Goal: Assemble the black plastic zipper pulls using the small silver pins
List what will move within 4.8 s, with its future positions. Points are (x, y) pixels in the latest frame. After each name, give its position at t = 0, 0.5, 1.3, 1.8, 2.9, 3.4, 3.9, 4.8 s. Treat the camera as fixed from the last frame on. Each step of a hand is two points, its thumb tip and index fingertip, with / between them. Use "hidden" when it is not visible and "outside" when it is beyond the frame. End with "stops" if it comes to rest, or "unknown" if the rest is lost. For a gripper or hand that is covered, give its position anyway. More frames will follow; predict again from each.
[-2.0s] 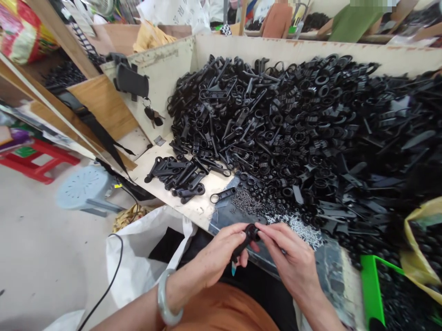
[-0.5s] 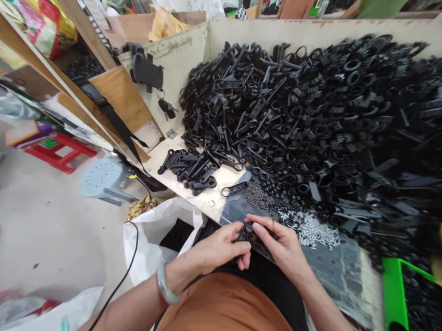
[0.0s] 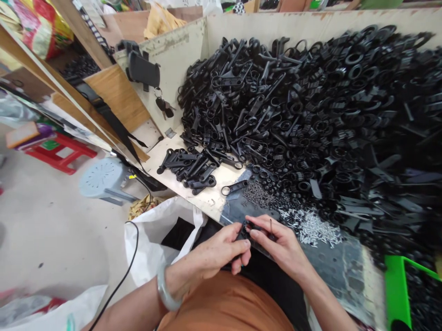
black plastic zipper pull with ring end: (243, 234) (242, 229) (254, 205) (243, 210) (246, 222) (248, 223) (253, 224) (257, 230)
thin metal pick tool: (270, 226) (268, 227) (282, 213) (282, 222) (282, 237) (285, 240) (292, 245) (280, 241)
left hand: (254, 243)/(251, 240) (251, 235)/(252, 236) (251, 207)/(252, 211) (261, 213)/(252, 220) (266, 227)/(258, 232) (269, 229)/(259, 231) (272, 228)/(259, 232) (258, 254)/(262, 242)
right hand: (252, 230)/(243, 220) (251, 229)/(243, 215) (277, 209)/(276, 215) (267, 217)/(262, 218) (267, 231)/(265, 231) (268, 233)/(265, 232) (271, 234)/(268, 230) (266, 233)/(260, 230)

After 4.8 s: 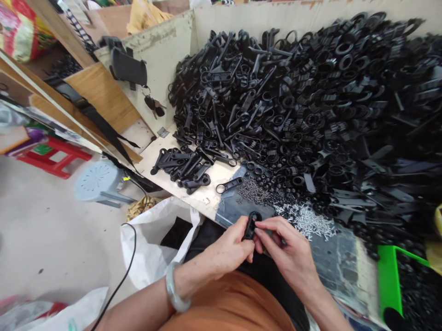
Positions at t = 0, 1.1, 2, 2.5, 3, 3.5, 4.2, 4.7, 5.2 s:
black plastic zipper pull with ring end: (251, 227) (246, 223) (245, 224) (239, 217) (239, 221) (239, 223) (241, 216) (245, 223) (244, 223)
thin metal pick tool: (274, 237) (256, 229) (253, 231) (261, 233) (250, 226) (248, 230) (275, 232) (259, 219) (260, 218)
left hand: (253, 251)/(256, 239) (253, 224)/(252, 233) (249, 226)/(247, 232) (247, 220)/(246, 225) (250, 221)/(246, 225) (243, 225)/(243, 230) (248, 218)/(249, 219) (253, 228)/(255, 228) (251, 232)/(253, 228)
right hand: (259, 230)/(254, 228) (268, 240)/(251, 226) (270, 248)/(253, 232) (271, 246)/(256, 230) (261, 237)/(246, 224) (268, 244)/(251, 231) (266, 235)/(259, 225) (249, 226)/(246, 217) (247, 226)/(245, 216)

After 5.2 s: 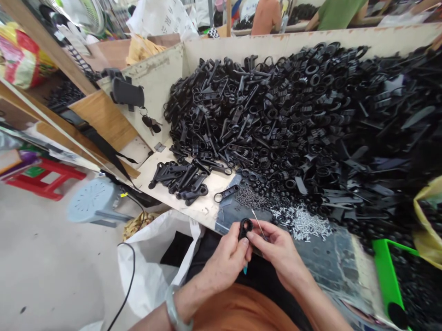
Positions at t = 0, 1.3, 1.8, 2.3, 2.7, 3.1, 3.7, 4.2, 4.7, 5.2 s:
black plastic zipper pull with ring end: (244, 230) (245, 216) (239, 214) (241, 214) (244, 216) (247, 221) (241, 225) (184, 174) hidden hidden
black plastic zipper pull with ring end: (226, 193) (226, 193) (226, 193) (226, 193) (226, 193) (226, 193) (226, 193) (226, 193) (226, 190) (233, 207)
thin metal pick tool: (258, 223) (322, 187) (253, 229) (255, 231) (258, 236) (275, 231) (264, 221) (246, 191) (240, 181) (273, 179)
flat black plastic cover plate: hidden (312, 183) (244, 216) (246, 218) (246, 217) (247, 225) (239, 227) hidden hidden hidden
left hand: (251, 238)/(254, 234) (249, 214)/(253, 205) (249, 211)/(246, 199) (248, 215)/(249, 207) (255, 217)/(255, 212) (256, 222)/(261, 222) (246, 234)/(252, 230) (184, 178)/(186, 176) (201, 190)/(204, 191) (233, 194)/(235, 192)
right hand: (247, 232)/(244, 223) (328, 189)/(323, 188) (254, 232)/(246, 221) (256, 233)/(249, 222) (255, 233)/(245, 221) (259, 226)/(255, 219) (243, 226)/(245, 231) (238, 189)/(236, 187) (236, 186)/(237, 189) (292, 180)/(283, 183)

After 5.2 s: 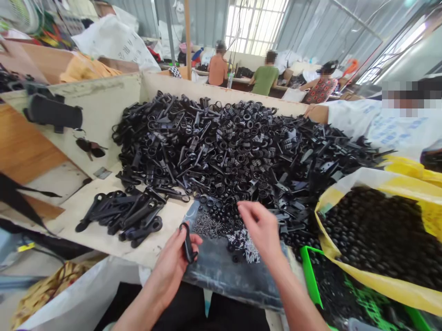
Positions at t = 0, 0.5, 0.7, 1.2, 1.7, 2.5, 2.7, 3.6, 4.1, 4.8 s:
black plastic zipper pull with ring end: (188, 244) (192, 259) (190, 270) (189, 281) (193, 286) (186, 280) (185, 282) (186, 285) (171, 257) (177, 250)
thin metal pick tool: (227, 207) (259, 202) (224, 253) hidden hidden hidden hidden hidden (210, 251) (203, 246)
small black plastic ring insert: hidden hidden (208, 241) (200, 263) (199, 279) (191, 271) (191, 272) (192, 277) (177, 251) (182, 244)
left hand: (189, 228)/(192, 223) (195, 239)/(208, 236) (196, 245)/(207, 250) (198, 276)/(207, 268) (208, 279)/(213, 287) (196, 287)/(194, 277) (198, 290)/(193, 283) (197, 293)/(196, 283) (185, 264)/(181, 256) (193, 249)/(188, 249)
right hand: (240, 208)/(235, 210) (242, 204)/(244, 205) (217, 250)/(214, 250) (212, 270)/(198, 257) (211, 289)/(198, 274) (195, 267)/(190, 260) (195, 267)/(190, 264) (196, 274)/(194, 269) (203, 253)/(199, 249) (202, 243)/(201, 250)

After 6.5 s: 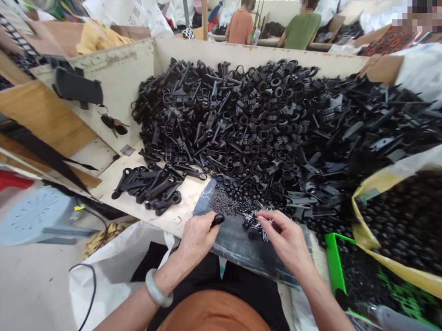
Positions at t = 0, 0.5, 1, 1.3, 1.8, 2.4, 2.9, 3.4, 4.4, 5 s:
black plastic zipper pull with ring end: (216, 221) (202, 226) (202, 232) (203, 234) (205, 234) (208, 231) (215, 236) (217, 245) (212, 236) (212, 237)
thin metal pick tool: (271, 223) (237, 213) (236, 234) (238, 237) (237, 237) (240, 237) (246, 240) (237, 244) (222, 242) (222, 243)
small black plastic ring insert: (220, 219) (203, 222) (204, 228) (206, 229) (208, 229) (210, 227) (217, 228) (219, 234) (214, 232) (214, 233)
left hand: (216, 223)/(214, 231) (217, 227)/(212, 231) (220, 231)/(216, 236) (221, 232)/(216, 237) (223, 233)/(218, 239) (225, 232)/(217, 238) (232, 232)/(226, 240) (226, 256)/(226, 242) (221, 237)/(219, 238) (219, 235)/(219, 238)
right hand: (261, 216)/(254, 217) (238, 213)/(239, 219) (225, 231)/(220, 231) (226, 234)/(219, 234) (227, 235)/(220, 236) (227, 233)/(223, 232) (233, 235)/(231, 233) (227, 242)/(222, 236) (237, 249)/(223, 239) (237, 247)/(222, 243)

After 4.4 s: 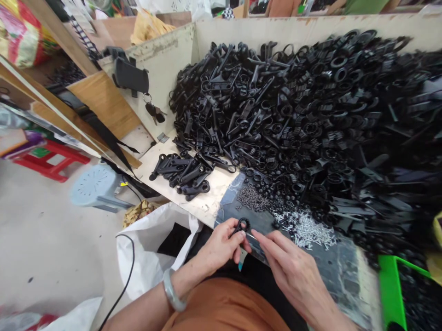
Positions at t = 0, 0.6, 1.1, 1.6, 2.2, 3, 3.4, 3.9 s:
black plastic zipper pull with ring end: (240, 228) (239, 228) (237, 220) (234, 211) (236, 212) (237, 211) (244, 215) (243, 212)
thin metal pick tool: (251, 235) (249, 236) (289, 231) (357, 185) hidden hidden hidden hidden
flat black plastic cover plate: hidden hidden hidden hidden (273, 219) (254, 210) (247, 219) (245, 215)
small black plastic ring insert: (243, 224) (241, 225) (240, 214) (239, 203) (239, 200) (233, 199) (242, 202) (242, 203)
right hand: (268, 246)/(252, 232) (265, 244)/(249, 236) (305, 239)/(288, 228) (355, 188)/(355, 183) (296, 213)/(289, 214) (259, 229)/(252, 215) (257, 236)/(247, 224) (256, 239)/(245, 226)

